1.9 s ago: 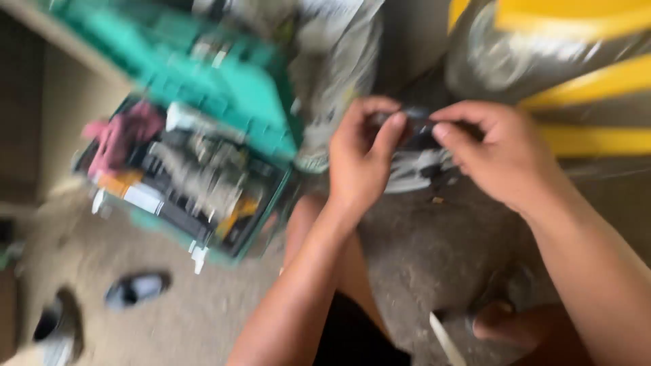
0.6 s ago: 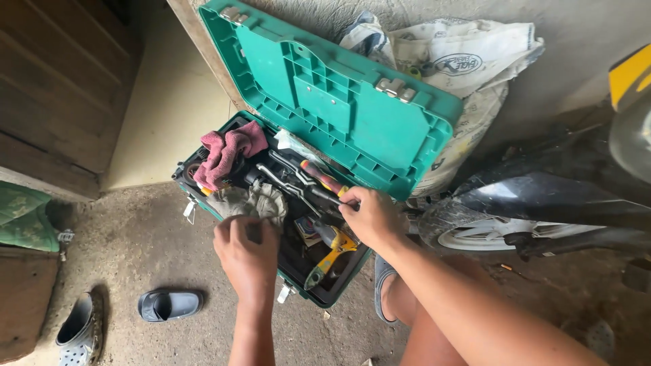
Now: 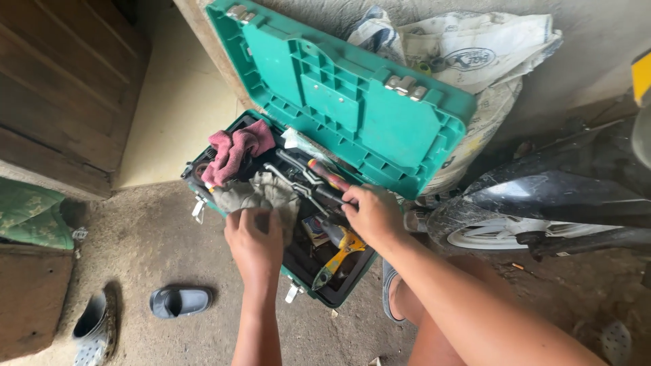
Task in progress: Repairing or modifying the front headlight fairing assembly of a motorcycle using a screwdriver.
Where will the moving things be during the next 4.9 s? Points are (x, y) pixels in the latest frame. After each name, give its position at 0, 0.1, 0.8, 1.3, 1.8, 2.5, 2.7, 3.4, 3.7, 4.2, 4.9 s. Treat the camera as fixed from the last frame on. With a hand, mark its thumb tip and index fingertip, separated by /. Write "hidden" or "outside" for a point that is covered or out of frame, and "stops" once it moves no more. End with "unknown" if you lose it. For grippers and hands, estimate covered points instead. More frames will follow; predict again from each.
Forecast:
grey striped rag: (259, 201) (258, 200) (286, 207) (352, 220) hidden hidden hidden hidden hidden hidden hidden
short yellow and black screwdriver: hidden hidden (401, 210) outside outside outside outside outside outside outside outside
dark metal brake caliper: outside outside outside outside outside outside outside outside outside (633, 263) (634, 251)
left hand: (269, 212)/(259, 214) (274, 216)/(263, 214) (342, 223)/(334, 219) outside outside/(629, 284) outside outside outside outside outside/(638, 278) outside/(633, 269)
right hand: (344, 205)/(346, 198) (339, 207)/(344, 197) (411, 207)/(401, 194) outside outside outside outside outside outside outside outside

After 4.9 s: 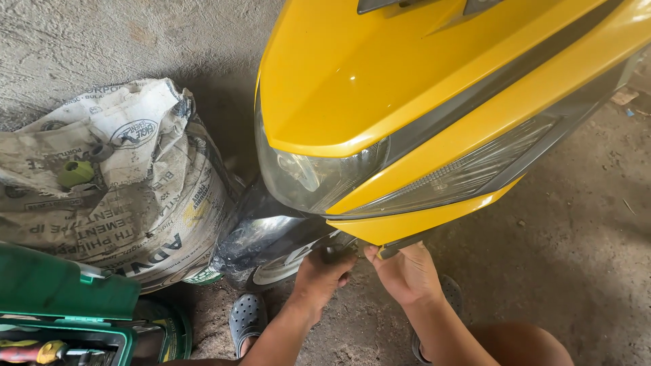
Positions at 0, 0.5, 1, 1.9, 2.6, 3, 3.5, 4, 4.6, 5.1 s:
short yellow and black screwdriver: (392, 249) (390, 254) (400, 260) (445, 256) (447, 272) (434, 257) (414, 287) (417, 283) (421, 275) (428, 274)
dark metal brake caliper: (338, 248) (337, 249) (340, 253) (353, 264) (350, 276) (355, 286) (362, 281) (383, 279) (393, 266) (399, 260)
left hand: (354, 255)/(351, 259) (354, 253)/(352, 252) (363, 256)/(345, 250) (358, 233)/(356, 239) (346, 253)/(351, 253) (352, 250)/(357, 271) (350, 248)/(363, 268) (387, 249)/(385, 223) (399, 236)/(395, 215) (397, 247)/(390, 227)
right hand: (394, 229)/(392, 219) (393, 233)/(388, 222) (405, 241)/(392, 225) (424, 245)/(441, 223) (435, 257)/(444, 229) (423, 255)/(423, 247) (389, 275)/(383, 275) (393, 273)/(387, 272) (402, 263)/(396, 260) (411, 261)/(401, 259)

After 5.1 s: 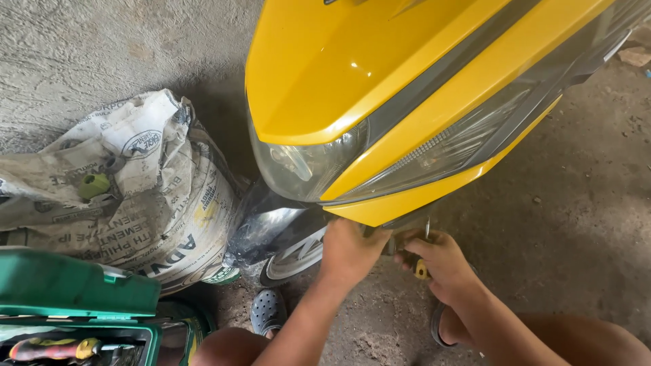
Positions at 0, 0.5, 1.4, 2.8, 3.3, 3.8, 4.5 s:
short yellow and black screwdriver: (424, 256) (424, 261) (417, 258) (417, 259) (408, 259) (392, 280) (410, 291)
dark metal brake caliper: (395, 244) (392, 245) (375, 241) (369, 241) (361, 236) (350, 249) (360, 266)
left hand: (388, 231)/(381, 212) (384, 215)/(381, 219) (368, 227)/(368, 219) (344, 221)/(352, 211) (356, 259)/(338, 221) (348, 269)/(333, 231) (352, 283)/(352, 248)
right hand: (407, 245)/(398, 244) (406, 242)/(399, 240) (402, 242)/(395, 238) (403, 242)/(395, 236) (394, 242)/(386, 235) (372, 271)/(365, 259) (389, 269)/(386, 269)

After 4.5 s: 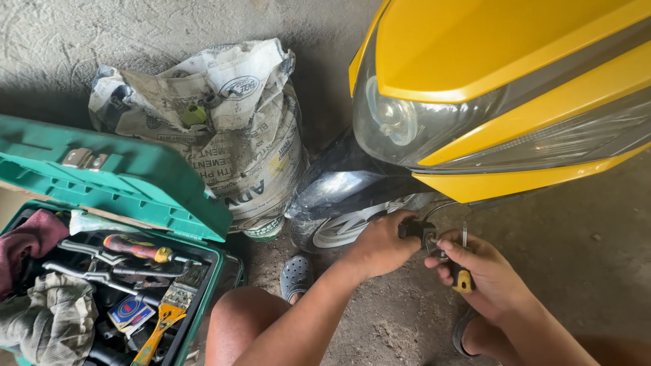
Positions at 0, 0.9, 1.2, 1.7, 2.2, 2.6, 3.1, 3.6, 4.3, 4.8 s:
short yellow and black screwdriver: (464, 267) (473, 239) (473, 239) (469, 235) (471, 241) (471, 238) (475, 248) (485, 244) (476, 241) (472, 241)
dark metal brake caliper: (420, 234) (428, 232) (429, 234) (430, 223) (429, 225) (429, 226) (431, 226) (438, 241) stops
left hand: (416, 242)/(415, 215) (418, 224)/(422, 228) (420, 227)/(425, 234) (444, 238)/(422, 213) (433, 233)/(424, 212) (433, 237)/(423, 218) (432, 231)/(434, 205) (437, 220)/(435, 214) (442, 224)/(439, 223) (431, 219)/(429, 223)
right hand: (447, 243)/(441, 244) (459, 217)/(450, 211) (458, 216)/(456, 211) (451, 217)/(451, 211) (454, 218)/(455, 219) (451, 221)/(451, 218) (459, 225)/(462, 226) (463, 228)/(459, 220) (448, 230)/(448, 220) (442, 228)/(448, 211)

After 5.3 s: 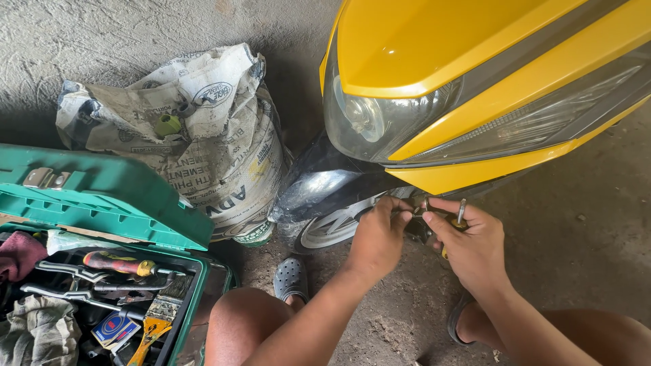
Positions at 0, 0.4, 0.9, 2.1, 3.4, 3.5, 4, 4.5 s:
dark metal brake caliper: (420, 226) (421, 229) (421, 227) (419, 222) (412, 211) (412, 211) (430, 207) (429, 201)
left hand: (408, 213)/(406, 213) (414, 212)/(412, 208) (419, 205)/(416, 201) (415, 208)/(410, 203) (397, 190)/(399, 195) (391, 181)/(394, 189) (406, 170)/(409, 180) (411, 172)/(404, 173)
right hand: (427, 215)/(430, 202) (432, 214)/(430, 203) (435, 215)/(431, 204) (425, 216)/(427, 199) (424, 212)/(424, 195) (433, 215)/(435, 198) (421, 233)/(444, 190) (427, 223)/(438, 183)

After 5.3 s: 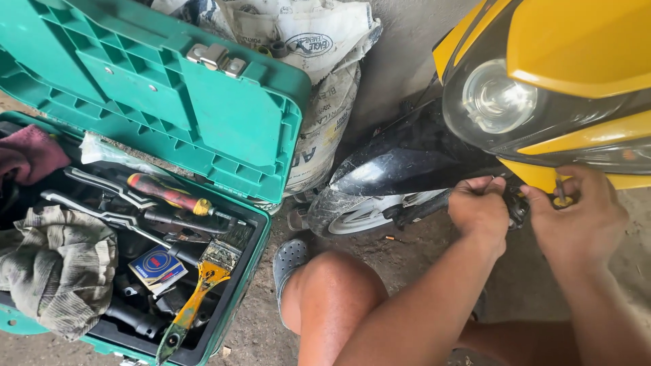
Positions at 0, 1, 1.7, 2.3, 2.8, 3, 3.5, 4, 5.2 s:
short yellow and black screwdriver: (563, 197) (561, 198) (584, 187) (588, 191) (587, 192) (580, 190) (577, 192) (572, 193) (582, 185)
dark metal brake caliper: (516, 205) (521, 211) (530, 195) (523, 193) (527, 200) (521, 198) (521, 200) (515, 196) (522, 195)
left hand: (501, 180)/(492, 180) (505, 181)/(496, 183) (510, 179)/(501, 181) (498, 164)/(493, 169) (505, 170)/(495, 175) (503, 168)/(495, 173) (509, 167)/(501, 173) (495, 165)/(487, 170) (501, 167)/(493, 171)
right hand: (531, 191)/(564, 183) (527, 195)/(558, 202) (541, 186)/(563, 173) (545, 188)/(567, 178) (545, 187)/(566, 176) (541, 186)/(564, 177) (539, 187)/(568, 184) (536, 191)/(564, 184) (547, 179)/(565, 176)

